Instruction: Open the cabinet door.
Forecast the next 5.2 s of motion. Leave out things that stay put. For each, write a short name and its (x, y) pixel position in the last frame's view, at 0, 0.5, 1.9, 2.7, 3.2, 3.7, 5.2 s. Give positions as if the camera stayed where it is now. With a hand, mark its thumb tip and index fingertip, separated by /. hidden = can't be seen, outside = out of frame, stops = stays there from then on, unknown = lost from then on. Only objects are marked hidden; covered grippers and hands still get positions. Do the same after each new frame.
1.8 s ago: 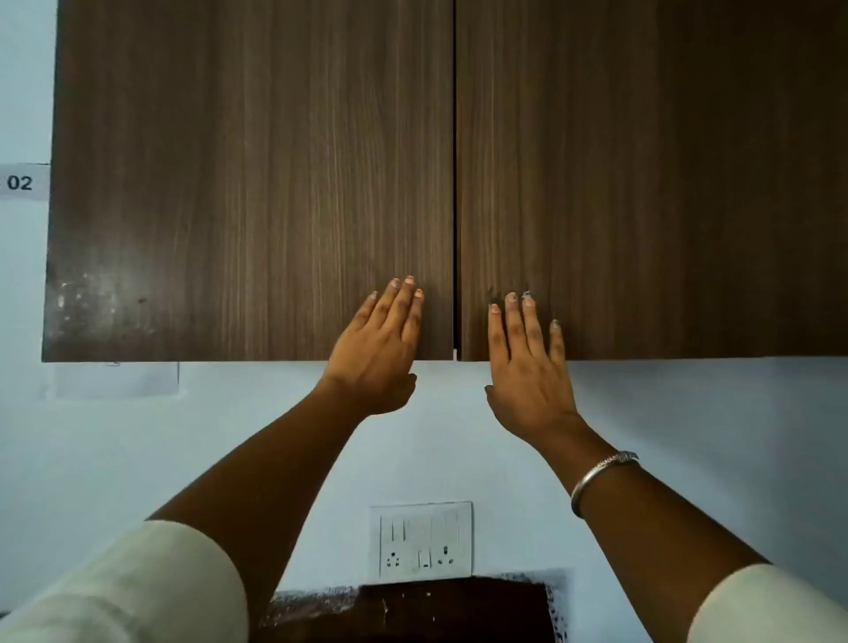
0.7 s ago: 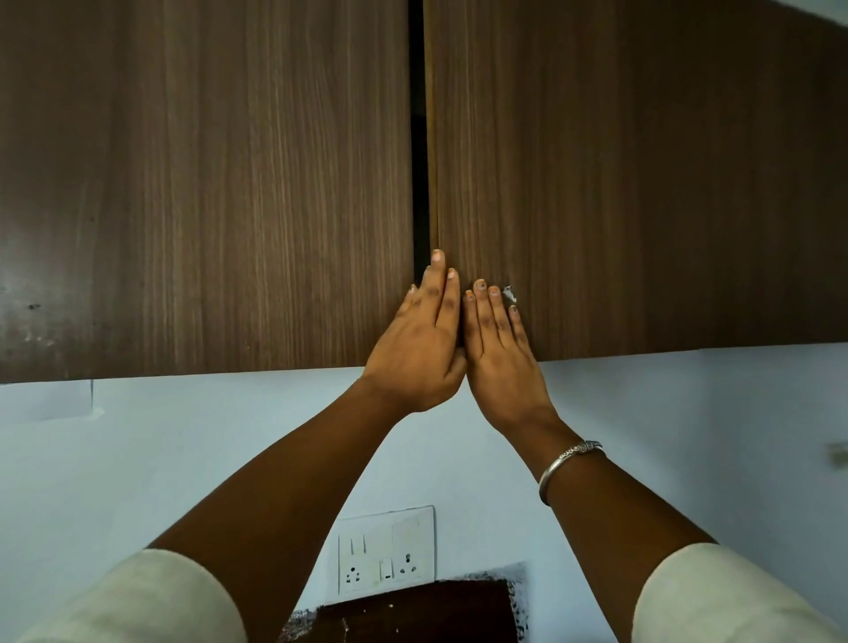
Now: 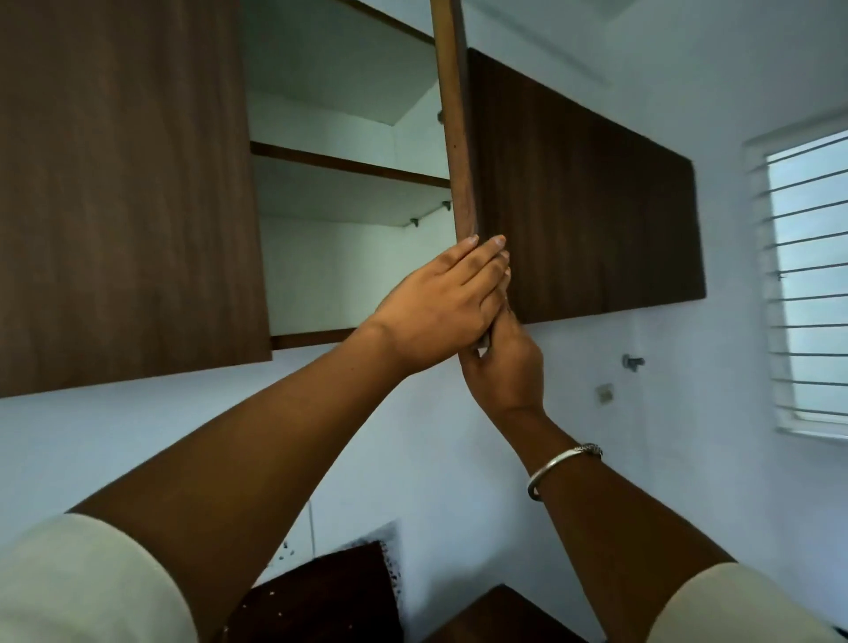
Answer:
wooden cabinet door, right-hinged: (457, 146) (591, 145) (531, 188) (531, 188) (531, 188) (531, 188) hidden
wooden cabinet door, left-hinged: (126, 186) (126, 186) (126, 186) (126, 186) outside outside hidden
left hand: (472, 313)/(505, 263) (687, 288)/(700, 270) (490, 346)/(488, 313) (186, 368)/(181, 301) (207, 353)/(196, 302) (209, 379)/(195, 304) unknown
right hand: (455, 328)/(485, 289) (641, 310)/(659, 297) (523, 355)/(516, 295) (216, 342)/(261, 302) (236, 345)/(267, 314) (269, 345)/(274, 298) unknown

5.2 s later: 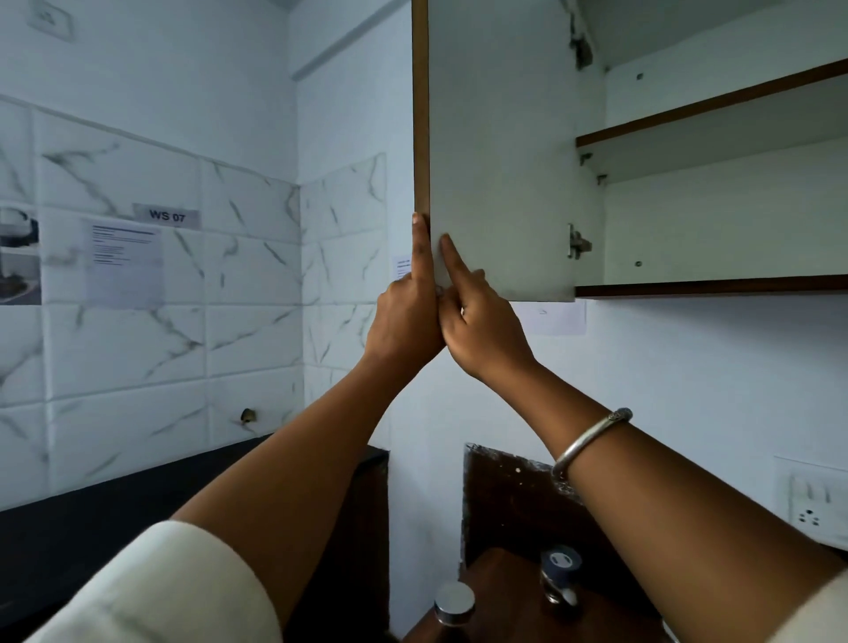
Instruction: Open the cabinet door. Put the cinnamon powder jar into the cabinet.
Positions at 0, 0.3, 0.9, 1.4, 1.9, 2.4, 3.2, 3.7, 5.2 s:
wooden cabinet door, left-hinged: (498, 148) (490, 173) hidden hidden hidden hidden hidden hidden (465, 257)
steel-lidded cinnamon jar: hidden hidden outside outside outside outside outside outside (609, 435)
left hand: (446, 288)/(410, 209) (416, 313)/(384, 242) (401, 521)/(416, 442) outside outside outside/(471, 620) outside/(589, 615) outside/(610, 603) (591, 475)/(563, 404)
right hand: (437, 284)/(440, 230) (402, 302)/(413, 255) (399, 509)/(422, 462) outside outside outside outside outside (618, 498)/(660, 411)

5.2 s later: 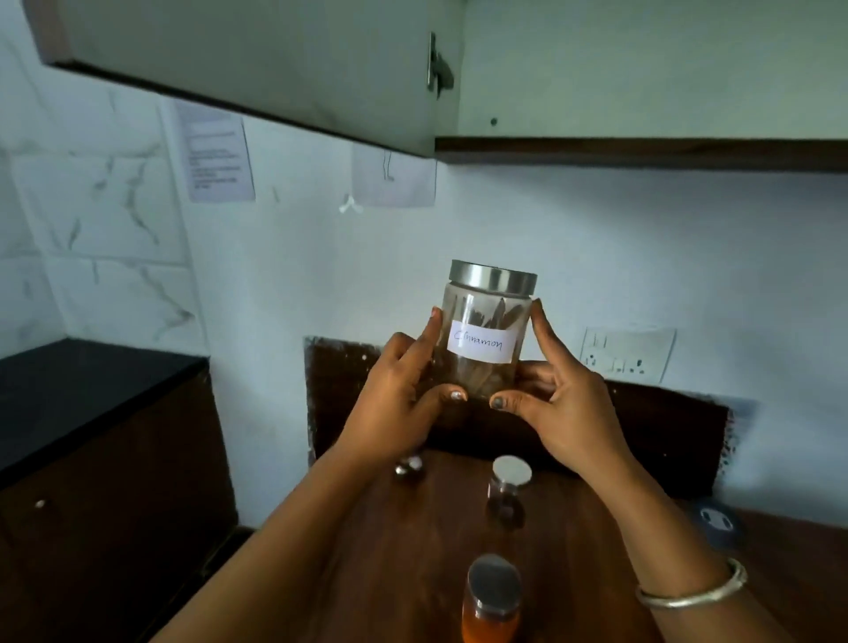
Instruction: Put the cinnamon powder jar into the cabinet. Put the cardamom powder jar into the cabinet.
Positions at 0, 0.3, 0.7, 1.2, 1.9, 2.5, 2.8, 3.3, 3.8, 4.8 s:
steel-lidded cinnamon jar: (484, 331) (501, 202) (505, 98) (485, 100) (478, 102) stops
steel-lidded labelled jar of brown spice: outside outside outside outside outside outside outside outside outside (552, 481)
left hand: (463, 383)/(429, 297) (482, 252)/(449, 191) (488, 139)/(476, 105) (481, 143)/(458, 105) (490, 192)/(465, 127) (504, 397)/(510, 317) (550, 571)/(535, 469) outside outside/(586, 632) (560, 540)/(522, 450)
right hand: (488, 402)/(541, 298) (503, 261)/(549, 175) (505, 150)/(543, 76) (491, 137)/(509, 128) (474, 180)/(508, 119) (498, 382)/(514, 324) (541, 550)/(542, 475) outside outside/(606, 617) (544, 492)/(562, 458)

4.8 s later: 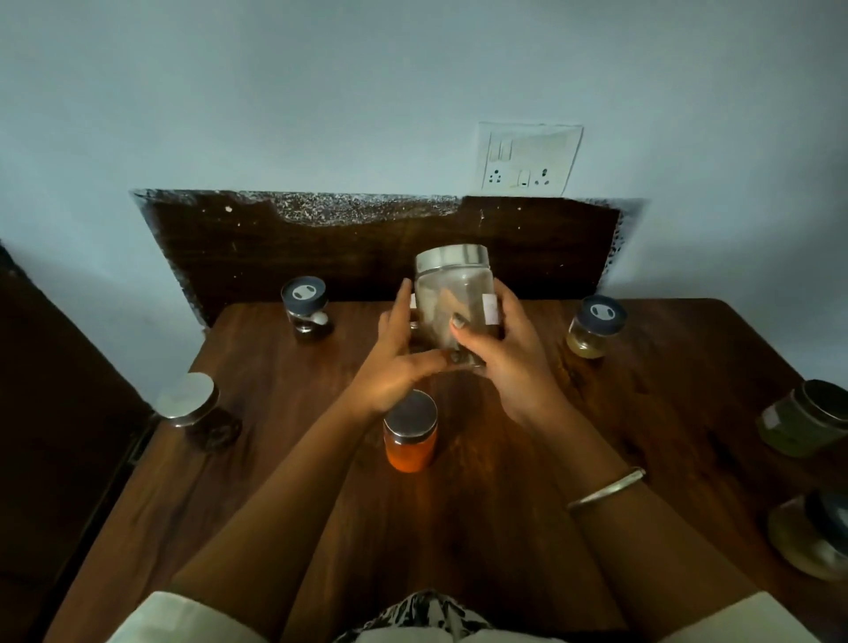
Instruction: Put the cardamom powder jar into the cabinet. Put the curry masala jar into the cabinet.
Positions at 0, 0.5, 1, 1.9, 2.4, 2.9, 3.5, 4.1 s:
steel-lidded labelled jar of brown spice: (454, 305) (438, 274) (481, 166) outside outside outside outside hidden
left hand: (466, 364)/(421, 278) (434, 333)/(403, 242) (487, 239)/(424, 133) outside outside outside outside (688, 368)/(693, 302)
right hand: (447, 319)/(466, 278) (449, 333)/(474, 250) (466, 250)/(495, 145) outside outside outside (444, 3)/outside (663, 363)/(689, 306)

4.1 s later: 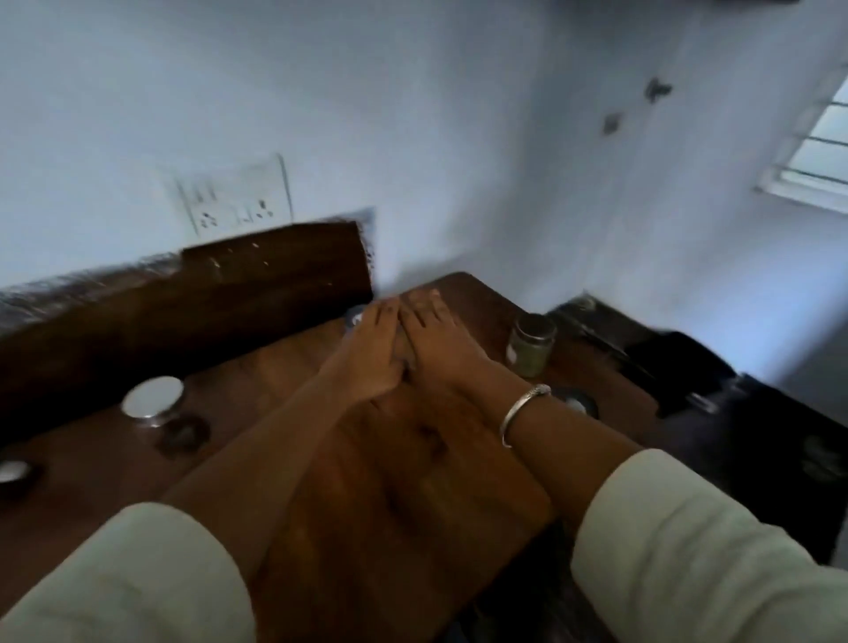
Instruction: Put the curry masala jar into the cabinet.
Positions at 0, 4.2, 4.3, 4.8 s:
dark-lidded garam masala jar: (574, 403) outside outside outside
left hand: (406, 355)/(390, 295) outside outside outside
right hand: (388, 359)/(395, 297) outside outside outside

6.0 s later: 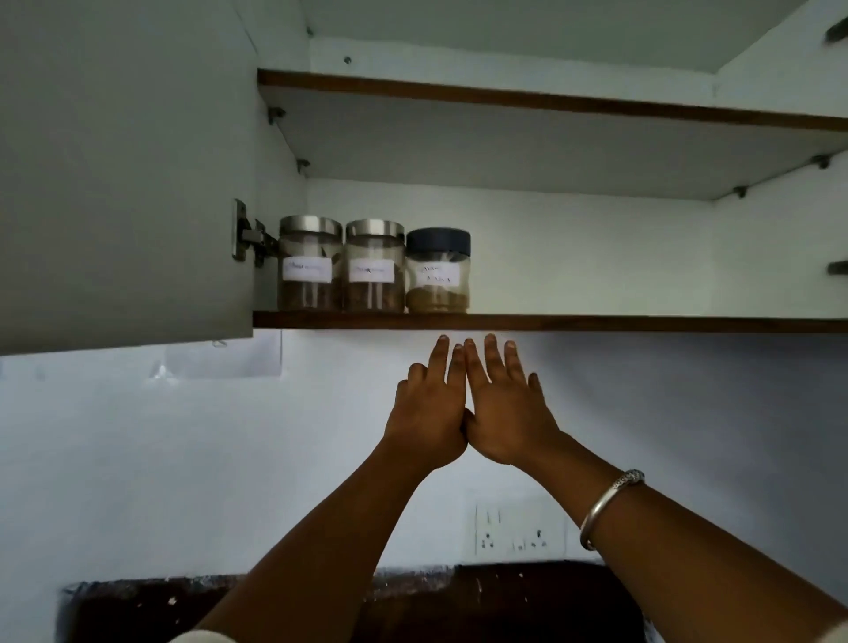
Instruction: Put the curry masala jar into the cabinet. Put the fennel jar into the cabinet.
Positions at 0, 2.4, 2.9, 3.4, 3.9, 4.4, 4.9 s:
left hand: (465, 408)/(457, 337) outside outside outside outside outside outside
right hand: (451, 404)/(468, 335) outside outside outside outside outside outside/(694, 638)

